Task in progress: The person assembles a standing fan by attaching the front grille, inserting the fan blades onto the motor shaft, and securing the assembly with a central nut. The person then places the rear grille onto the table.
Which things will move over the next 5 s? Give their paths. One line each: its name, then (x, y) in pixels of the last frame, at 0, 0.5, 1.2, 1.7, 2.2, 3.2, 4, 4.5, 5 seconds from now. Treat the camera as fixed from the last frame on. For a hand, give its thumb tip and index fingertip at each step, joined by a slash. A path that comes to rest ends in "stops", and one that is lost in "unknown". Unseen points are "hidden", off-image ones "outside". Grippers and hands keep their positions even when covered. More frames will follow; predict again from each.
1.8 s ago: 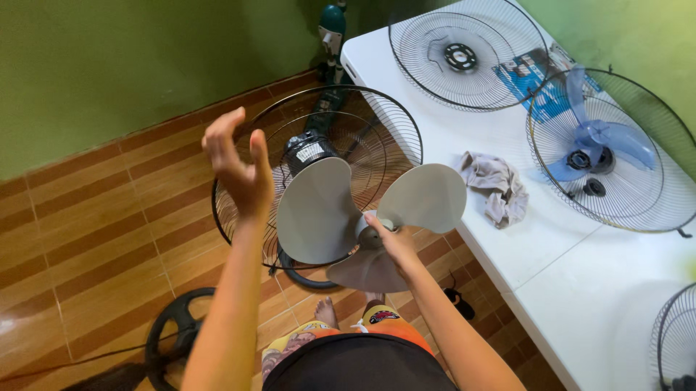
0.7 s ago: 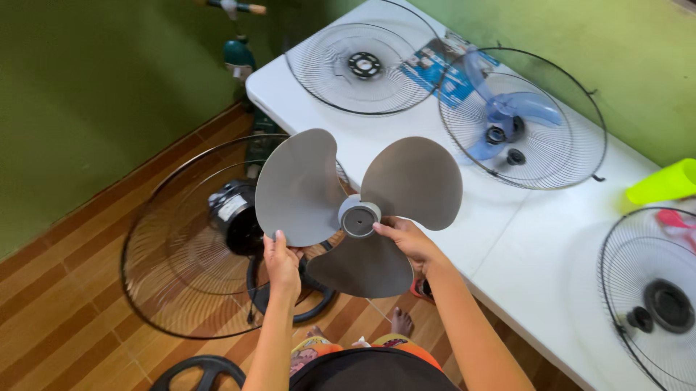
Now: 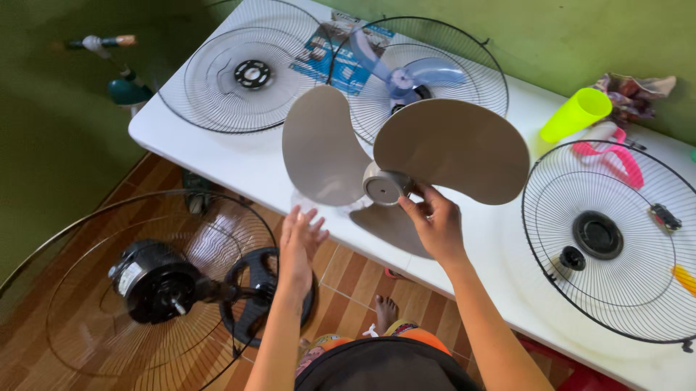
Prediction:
grey three-blade fan propeller: (384, 185) (455, 175) (488, 188) (550, 161) (567, 168) outside (609, 226) (585, 208) (585, 208)
left hand: (297, 215)/(300, 205) (366, 201)/(378, 208) (395, 187)/(397, 193) (371, 140)/(406, 140) (367, 147)/(397, 148) (378, 154)/(401, 157) (391, 167)/(410, 171) (383, 174)/(403, 178) (322, 218)/(343, 210)
right hand: (402, 202)/(408, 189) (463, 201)/(464, 190) (498, 197)/(496, 179) (538, 175)/(538, 164) (557, 176)/(550, 167) outside (605, 236)/(610, 224) (636, 222)/(584, 216) (471, 202)/(470, 213)

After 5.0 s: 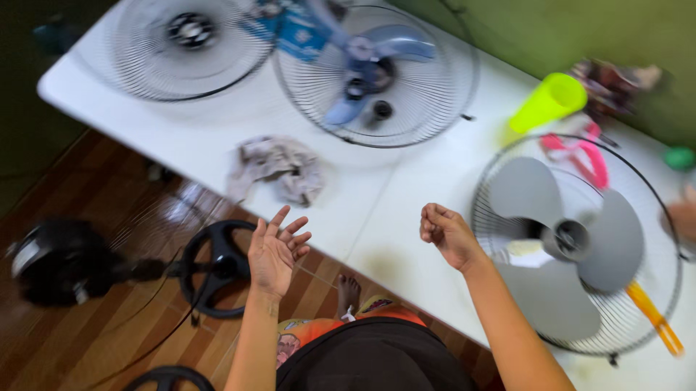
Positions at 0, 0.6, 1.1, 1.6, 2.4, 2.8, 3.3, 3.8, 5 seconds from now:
black standing fan with rear wire grille: (65, 264) (65, 264) (65, 264) (65, 264) (67, 267) (74, 265) (77, 263) (80, 267) (90, 242)
black grille lock nut: hidden (112, 263) (112, 263) (112, 263) (119, 264) (115, 267) (105, 271) (92, 279) (63, 260)
left hand: (259, 219)/(289, 208) (133, 302)/(167, 273) (81, 319)/(91, 306) (75, 316)/(82, 309) outside outside outside outside outside
right hand: (429, 206)/(426, 217) (227, 235)/(234, 244) (145, 265)/(149, 258) (138, 243)/(151, 252) (109, 266)/(157, 256) (115, 266)/(142, 259) (112, 267)/(144, 254) (106, 267)/(149, 261) (208, 248)/(219, 258)

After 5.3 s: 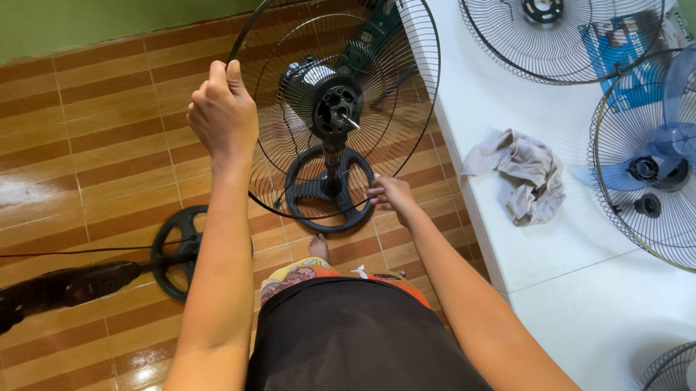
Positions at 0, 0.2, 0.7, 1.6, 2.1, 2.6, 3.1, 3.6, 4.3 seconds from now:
black standing fan with rear wire grille: (331, 103) (331, 105) (321, 105) (314, 110) stops
black grille lock nut: (339, 112) (339, 112) (330, 113) (321, 131) (321, 125) (317, 127) stops
left hand: (233, 59)/(227, 83) (234, 64)/(228, 85) (228, 79)/(224, 93) (316, 120)/(334, 152) (315, 118)/(343, 140) (314, 124)/(347, 138) (313, 128)/(330, 148) (324, 122)/(319, 138) (319, 142)/(335, 149)
right hand: (376, 175)/(376, 180) (374, 147)/(385, 137) (333, 114)/(357, 111) (325, 128)/(338, 146) (322, 127)/(341, 141) (318, 131)/(347, 137) (316, 133)/(328, 152) (339, 120)/(327, 144) (313, 142)/(332, 137)

